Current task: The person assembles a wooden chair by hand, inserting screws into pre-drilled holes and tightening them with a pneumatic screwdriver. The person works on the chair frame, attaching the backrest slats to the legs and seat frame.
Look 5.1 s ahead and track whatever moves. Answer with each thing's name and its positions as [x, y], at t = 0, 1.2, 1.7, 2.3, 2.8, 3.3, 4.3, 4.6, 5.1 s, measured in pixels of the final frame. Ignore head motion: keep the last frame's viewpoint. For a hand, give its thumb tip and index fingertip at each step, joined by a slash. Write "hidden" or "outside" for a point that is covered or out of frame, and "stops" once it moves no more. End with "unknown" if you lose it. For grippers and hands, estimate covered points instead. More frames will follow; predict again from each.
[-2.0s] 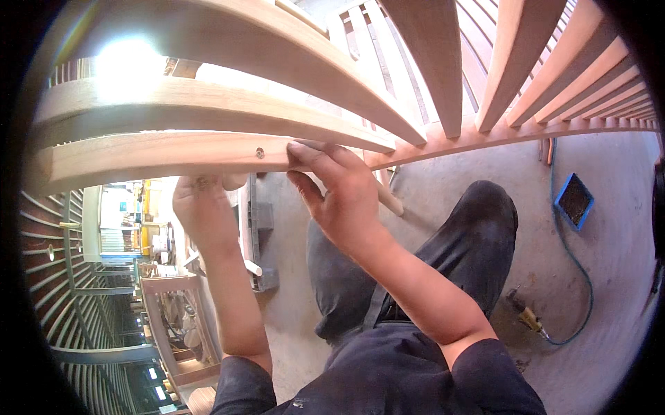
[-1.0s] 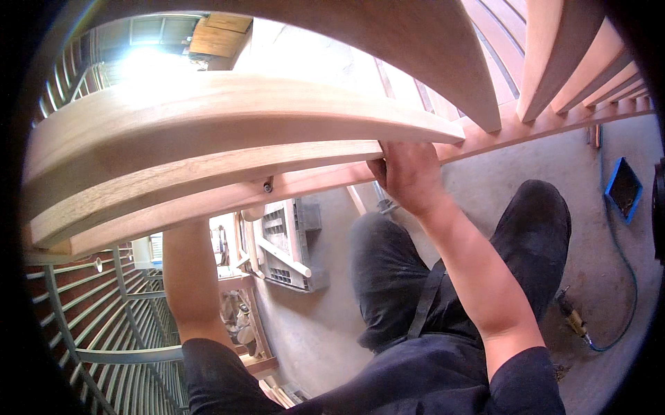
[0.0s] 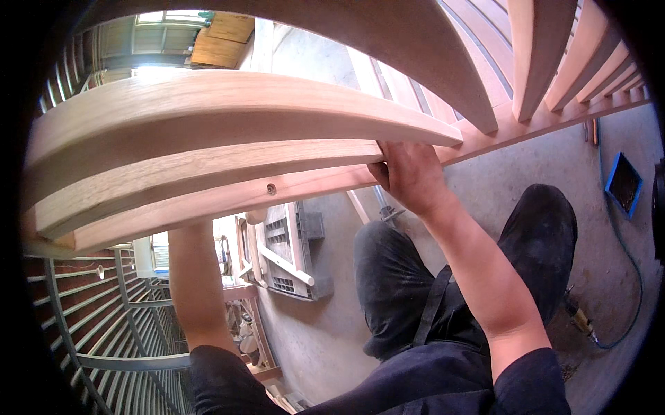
thin metal drill bit: hidden hidden [534, 243] [417, 161] [348, 167] [355, 178] [363, 155] [351, 160] [312, 174]
metal screw: hidden hidden hidden [227, 159] [251, 177] [253, 182] [257, 191] hidden hidden
right hand: [370, 159]/[373, 129] [531, 240]/[531, 229] [540, 252]/[542, 246] [433, 186]/[421, 159] [387, 191]/[380, 154] [395, 196]/[382, 166] [372, 175]/[366, 159] [339, 178]/[336, 166] [303, 185]/[304, 174]

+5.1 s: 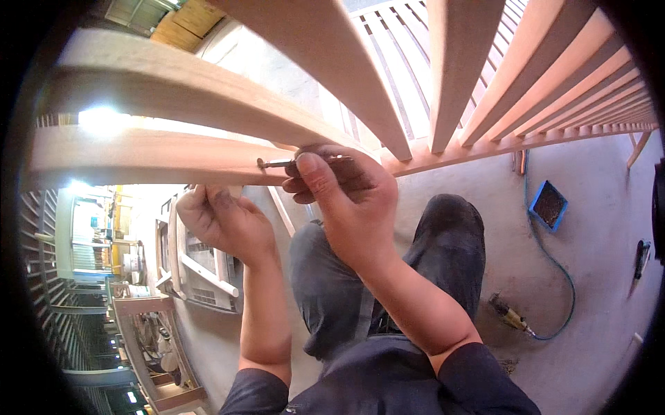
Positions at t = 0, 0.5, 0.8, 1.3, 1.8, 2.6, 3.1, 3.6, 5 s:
thin metal drill bit: [291, 163] [291, 172] [300, 163] [376, 169] [407, 231] [511, 270] [535, 279] stops
left hand: [209, 185]/[207, 190] [205, 186]/[202, 191] [206, 186]/[203, 191] [215, 184]/[211, 191] [331, 255]/[328, 244] [254, 181]/[239, 169] unknown
right hand: [311, 161]/[303, 154] [302, 180]/[302, 162] [322, 167]/[317, 152] [413, 157]/[388, 160] [412, 252]/[411, 241] [554, 225]/[548, 232] [531, 352]/[532, 352] [503, 347]/[503, 350] [350, 150]/[357, 123]

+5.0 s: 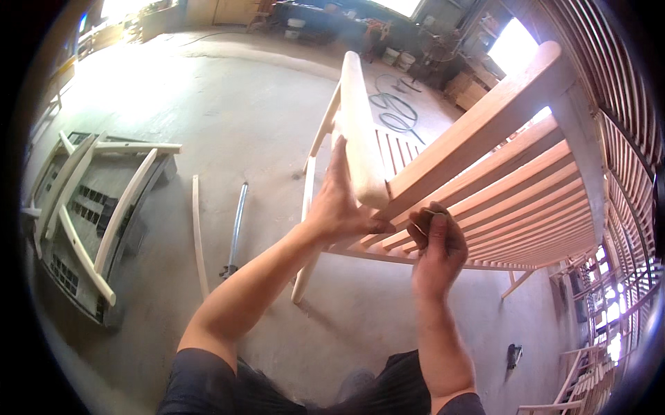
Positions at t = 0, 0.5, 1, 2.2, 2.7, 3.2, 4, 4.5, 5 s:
yellow pneumatic screwdriver: [415, 390] [415, 390] [415, 390] [415, 390] [415, 390] [401, 391] [466, 358] [450, 360] [448, 324]
left hand: [391, 227]/[335, 139] [380, 219]/[337, 138] [381, 220]/[338, 139] [391, 223]/[335, 139] [359, 203]/[353, 176] unknown
right hand: [441, 216]/[433, 205] [412, 203]/[413, 200] [411, 197]/[406, 191] [403, 210]/[406, 195] [444, 339]/[447, 330] [391, 398]/[405, 387] [451, 397]/[448, 354] [437, 382]/[417, 358] [441, 346]/[413, 315]

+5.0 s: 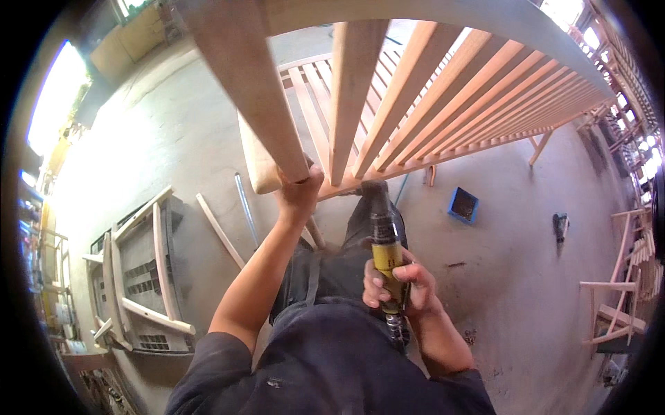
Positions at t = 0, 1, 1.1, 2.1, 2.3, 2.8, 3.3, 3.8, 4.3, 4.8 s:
yellow pneumatic screwdriver: [387, 254] [338, 220] [342, 219] [350, 217] [343, 218] [369, 234] [383, 247] [367, 235] [344, 216] [341, 214]
left hand: [316, 169]/[312, 167] [311, 177]/[306, 164] [316, 176]/[309, 163] [323, 174]/[319, 170] [324, 174]/[319, 171] [331, 220]/[316, 200] [340, 207]/[343, 208] [276, 205]/[294, 214] [237, 151]/[286, 106] [278, 189]/[329, 142]
right hand: [399, 272]/[367, 246] [351, 246]/[313, 221] [354, 244]/[316, 220] [399, 231]/[358, 225] [396, 232]/[355, 228] [413, 256]/[363, 246] [423, 268]/[377, 258] [418, 245]/[369, 243] [371, 229]/[322, 215] [384, 205]/[316, 219]

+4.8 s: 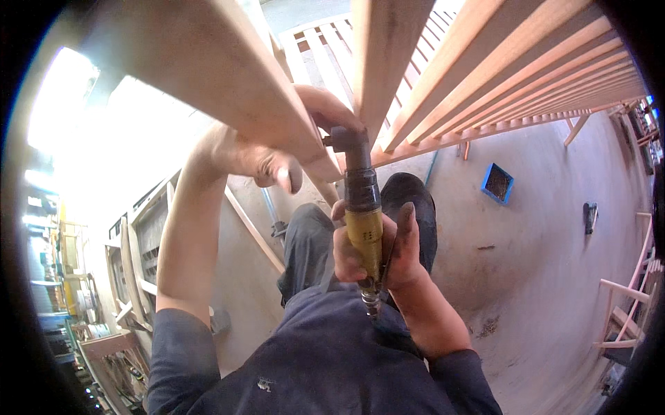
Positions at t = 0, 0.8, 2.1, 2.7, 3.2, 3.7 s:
left hand: [270, 200]/[345, 118] [305, 119]/[325, 112] [377, 140]/[360, 142] [367, 136]/[357, 135] [369, 136]/[352, 138] [365, 143]/[349, 145]
right hand: [417, 199]/[332, 213] [428, 212]/[372, 173] [424, 216]/[360, 219] [413, 206]/[350, 218] [423, 205]/[357, 241] [428, 203]/[351, 210]

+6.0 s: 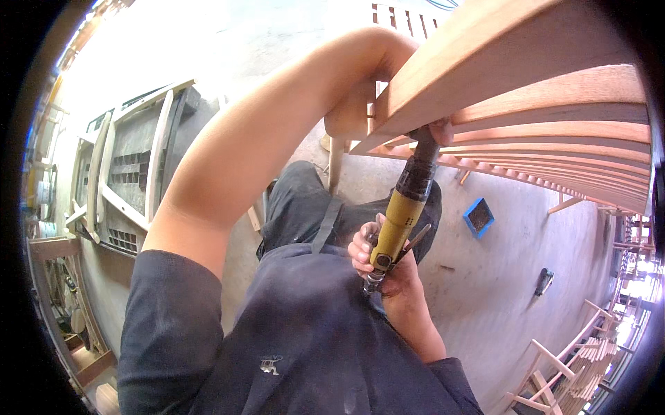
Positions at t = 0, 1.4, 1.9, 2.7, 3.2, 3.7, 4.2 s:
left hand: [442, 127]/[435, 117] [436, 132]/[435, 120] [436, 125]/[436, 113] [430, 128]/[433, 112] [430, 122]/[434, 106] [435, 102]/[439, 87] [437, 94]/[442, 80]
right hand: [391, 218]/[364, 233] [443, 225]/[368, 240] [447, 237]/[374, 236] [442, 225]/[352, 232] [445, 225]/[352, 240] [457, 220]/[388, 202] [448, 207]/[378, 186]

